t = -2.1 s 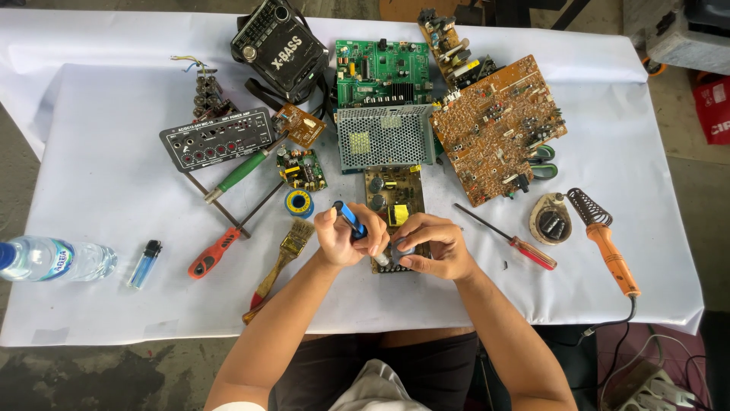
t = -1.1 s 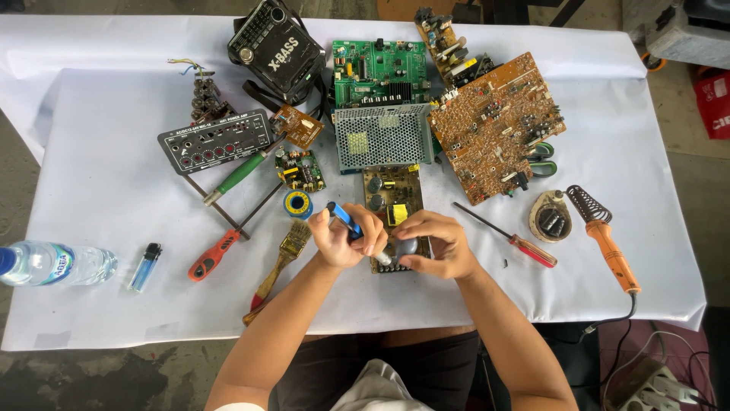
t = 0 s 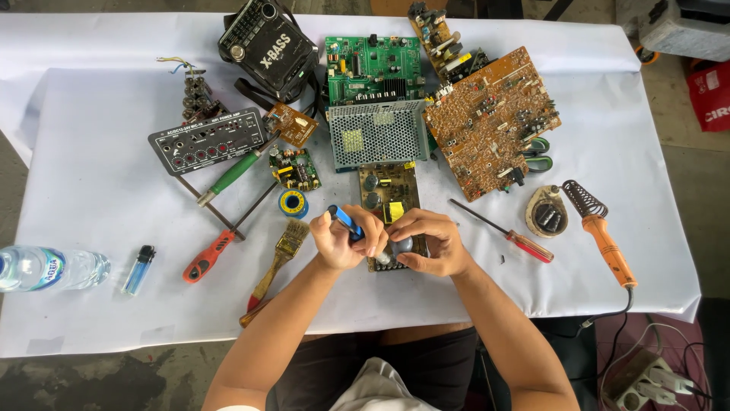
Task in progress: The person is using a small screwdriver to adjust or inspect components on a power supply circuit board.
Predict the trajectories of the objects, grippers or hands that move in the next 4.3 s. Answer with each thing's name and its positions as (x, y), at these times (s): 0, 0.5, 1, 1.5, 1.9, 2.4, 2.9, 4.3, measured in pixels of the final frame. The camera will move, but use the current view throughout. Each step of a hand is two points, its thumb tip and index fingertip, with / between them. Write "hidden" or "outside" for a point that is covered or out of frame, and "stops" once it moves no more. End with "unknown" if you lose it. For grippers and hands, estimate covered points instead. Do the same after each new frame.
small gray rounded tool: (401, 244) (402, 245) (402, 250) (408, 244) (420, 234) (414, 242) (413, 243) (411, 254)
right hand: (395, 256)/(393, 242) (397, 256)/(395, 243) (394, 264)/(396, 252) (408, 259)/(405, 254) (425, 245)/(426, 238) (415, 254)/(413, 249) (414, 254)/(412, 252) (412, 272)/(415, 269)

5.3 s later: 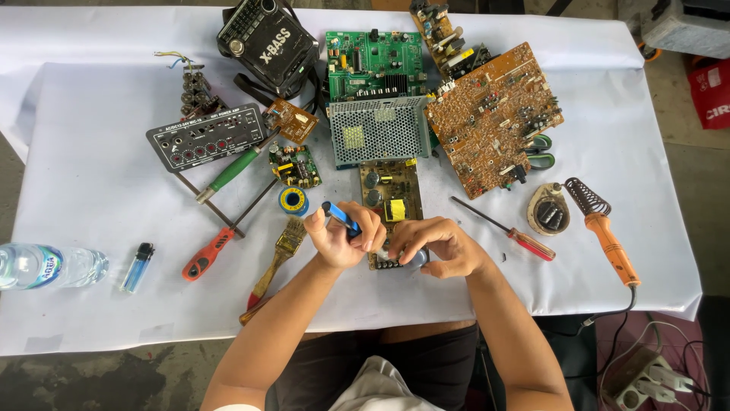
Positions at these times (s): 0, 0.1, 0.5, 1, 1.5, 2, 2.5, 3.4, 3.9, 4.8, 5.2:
small gray rounded tool: (416, 257) (416, 257) (410, 253) (424, 238) (426, 248) stops
right hand: (416, 274)/(401, 263) (416, 277)/(404, 262) (415, 264)/(396, 253) (419, 248)/(413, 224) (433, 247)/(418, 232) (433, 248)/(417, 236) (435, 247)/(419, 234) (412, 265)/(418, 248) (429, 254)/(416, 241) (418, 253)/(418, 237) (411, 265)/(413, 251)

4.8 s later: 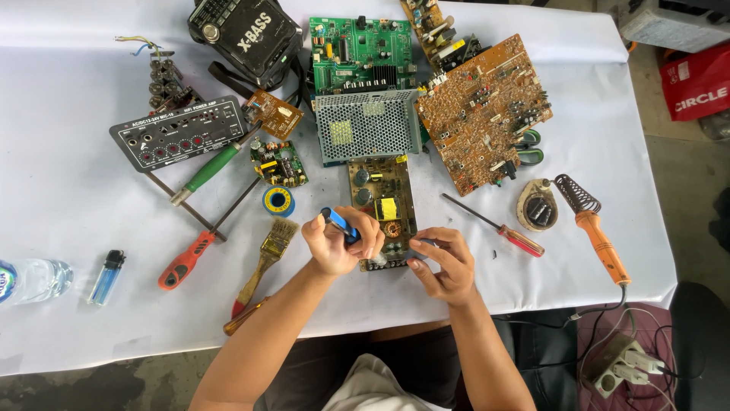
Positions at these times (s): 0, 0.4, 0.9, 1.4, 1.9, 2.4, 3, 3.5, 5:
left hand: (317, 216)/(366, 255) (318, 218)/(368, 256) (318, 218)/(369, 256) (324, 222)/(368, 256) (316, 213)/(368, 252) (302, 214)/(368, 254) (333, 232)/(367, 261) (319, 215)/(370, 252) (321, 225)/(370, 257)
right hand: (415, 257)/(414, 242) (408, 270)/(409, 257) (411, 267)/(410, 256) (406, 264)/(406, 247) stops

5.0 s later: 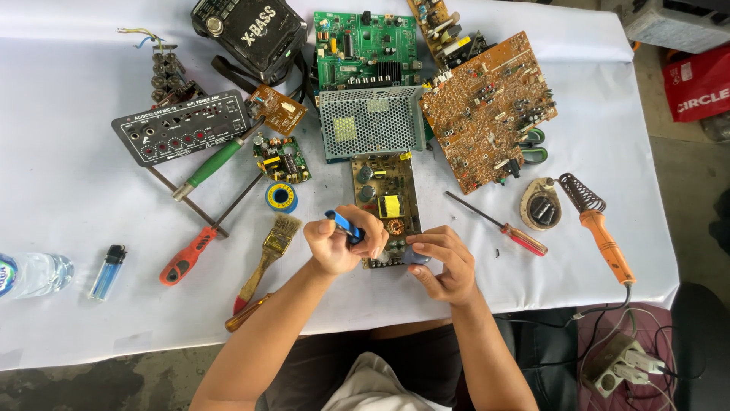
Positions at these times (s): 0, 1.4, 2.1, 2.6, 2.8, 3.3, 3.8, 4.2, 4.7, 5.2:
left hand: (326, 222)/(374, 255) (338, 228)/(366, 266) (334, 235)/(375, 264) (336, 240)/(370, 265) (336, 240)/(362, 263) (335, 237)/(368, 262) (328, 230)/(369, 262) (321, 223)/(368, 262) (326, 228)/(373, 266) (325, 229)/(372, 267)
right hand: (411, 266)/(411, 246) (410, 266)/(411, 247) (406, 271)/(413, 254) (412, 260)/(419, 241) (422, 260)/(428, 241) (408, 265)/(415, 246) (407, 266)/(413, 249) (407, 267)/(414, 249) (407, 269)/(409, 252) (406, 270)/(410, 257)

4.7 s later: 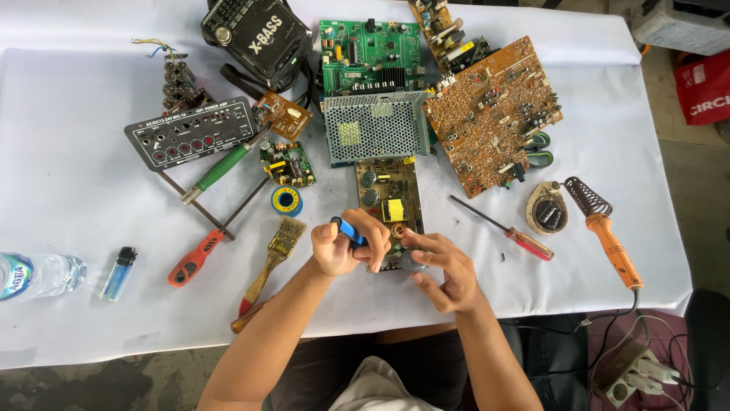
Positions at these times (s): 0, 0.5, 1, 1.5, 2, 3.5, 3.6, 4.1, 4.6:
blue and black desoldering pump: (357, 237) (358, 238) (355, 241) (357, 241) (355, 240) (356, 241) (356, 240) (354, 237) (346, 227)
left hand: (330, 230)/(377, 268) (329, 231)/(376, 269) (332, 243)/(371, 272) (345, 251)/(379, 270) (332, 241)/(377, 270) (328, 234)/(374, 275) (328, 233)/(374, 274) (340, 239)/(377, 268) (322, 213)/(371, 247)
right hand: (411, 272)/(412, 255) (409, 273)/(413, 260) (412, 268)/(416, 246) (409, 273)/(416, 247) (406, 273)/(410, 247) (398, 290)/(405, 261) (402, 282)/(402, 261) (414, 273)/(412, 255) (404, 277)/(401, 261)

